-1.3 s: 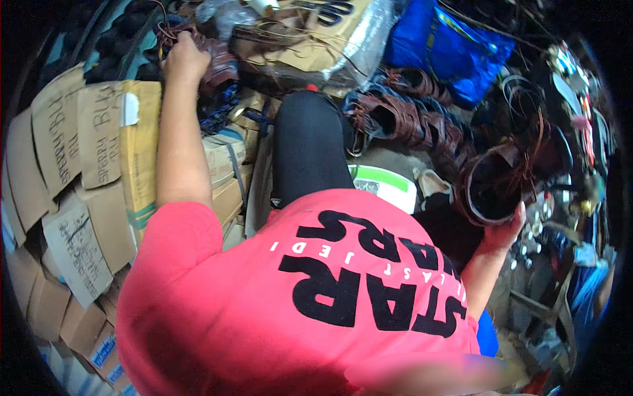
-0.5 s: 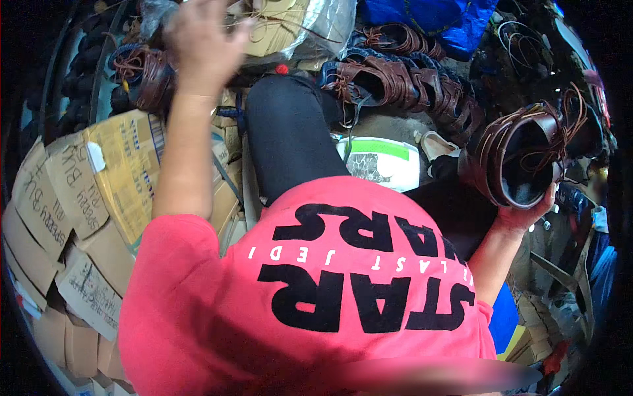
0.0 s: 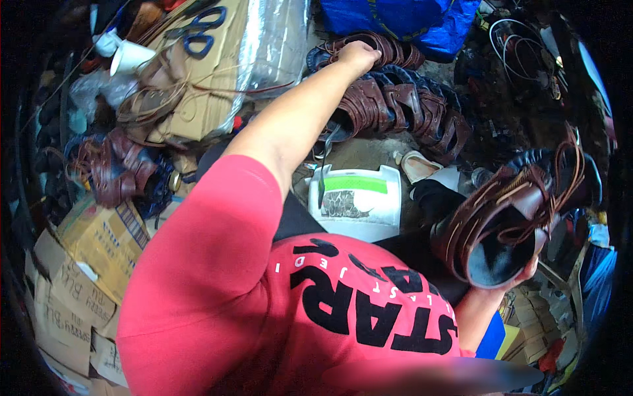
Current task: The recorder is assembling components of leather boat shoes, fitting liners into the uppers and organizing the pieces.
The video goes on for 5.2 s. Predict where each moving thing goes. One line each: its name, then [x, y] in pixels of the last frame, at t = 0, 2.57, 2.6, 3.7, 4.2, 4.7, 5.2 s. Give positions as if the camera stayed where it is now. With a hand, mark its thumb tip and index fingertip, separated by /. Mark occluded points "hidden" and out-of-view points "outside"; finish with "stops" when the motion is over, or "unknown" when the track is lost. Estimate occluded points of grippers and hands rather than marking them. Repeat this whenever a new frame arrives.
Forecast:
nested stack of brown and navy shoe uppers: [506, 223] [270, 241] [270, 238] [353, 156] [376, 154] [369, 156] [365, 162]
left hand: [384, 56]/[373, 56] [303, 253]/[304, 214] [301, 251]/[301, 213] [330, 144]/[358, 146] [373, 141]/[392, 147] [372, 150]/[384, 158] [381, 151]/[391, 159]
right hand: [535, 262]/[527, 216] [366, 119]/[363, 135] [354, 132]/[357, 144] [394, 143]/[389, 138] [404, 152]/[399, 148] [398, 158]/[391, 156] [387, 160]/[382, 159]

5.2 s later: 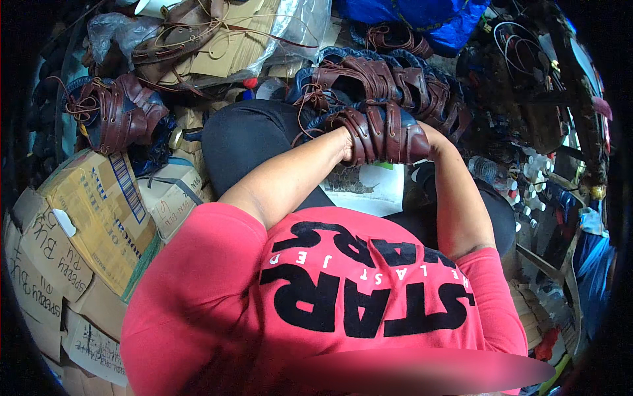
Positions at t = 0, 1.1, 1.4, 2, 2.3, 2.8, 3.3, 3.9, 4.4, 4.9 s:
nested stack of brown and navy shoe uppers: [376, 134] [367, 106] [362, 92] [347, 98] [366, 122] [368, 136] [348, 147] [347, 82] [336, 86] [332, 78]
left hand: [392, 124]/[401, 132] [418, 108]/[414, 99] [399, 104]/[392, 100] [359, 110]/[355, 109] [384, 122]/[380, 118] [401, 149]/[395, 146] [367, 129]/[369, 125] [390, 123]/[388, 119] [378, 108]/[370, 110] [371, 110]/[366, 107]
right hand: [397, 133]/[392, 133] [402, 135]/[420, 93] [406, 114]/[415, 87] [386, 122]/[389, 89] [391, 114]/[395, 88] [387, 124]/[369, 91] [362, 110]/[354, 101] [368, 88]/[374, 81] [425, 58]/[430, 62] [418, 52]/[436, 49]

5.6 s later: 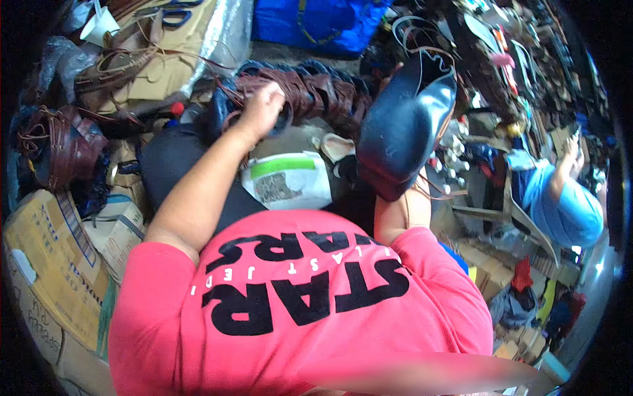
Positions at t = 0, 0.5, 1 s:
brown and navy laced shoe upper: [408, 127] [372, 160] [313, 155]
left hand: [280, 95]/[278, 102] [287, 94]/[285, 89] [284, 121]/[285, 115]
right hand: [377, 133]/[375, 109] [373, 129]/[360, 123] [304, 133]/[296, 126]

